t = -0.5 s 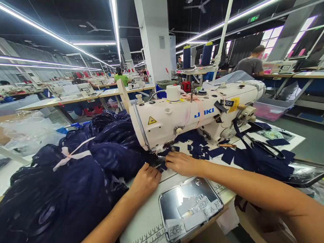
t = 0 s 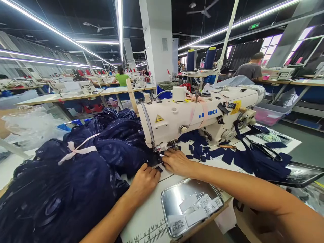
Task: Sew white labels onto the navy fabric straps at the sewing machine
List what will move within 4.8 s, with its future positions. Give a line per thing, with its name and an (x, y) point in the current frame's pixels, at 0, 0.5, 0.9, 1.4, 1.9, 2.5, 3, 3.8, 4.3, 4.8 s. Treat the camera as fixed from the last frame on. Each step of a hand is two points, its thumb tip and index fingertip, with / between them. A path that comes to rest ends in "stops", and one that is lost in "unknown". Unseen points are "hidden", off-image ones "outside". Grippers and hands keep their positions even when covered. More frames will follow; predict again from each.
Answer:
navy fabric strap: (156, 163) (157, 162) (158, 162) (159, 163) (159, 167) (160, 167) (159, 167) (161, 161) (160, 159) (160, 157)
left hand: (155, 173)/(156, 178) (158, 171)/(161, 169) (156, 172)/(162, 167) (156, 172)/(159, 169) (155, 178)/(161, 178) (151, 179)/(160, 179) (153, 179)/(159, 177) (156, 172)/(165, 169) (159, 169)/(164, 168) (160, 164)/(164, 165)
right hand: (165, 164)/(165, 163) (164, 162)/(164, 166) (164, 162)/(164, 166) (167, 167)/(163, 169) (167, 168)/(162, 170) (166, 166)/(160, 169) (167, 170)/(163, 172) (170, 161)/(161, 159) (170, 159)/(161, 157) (168, 156)/(159, 156)

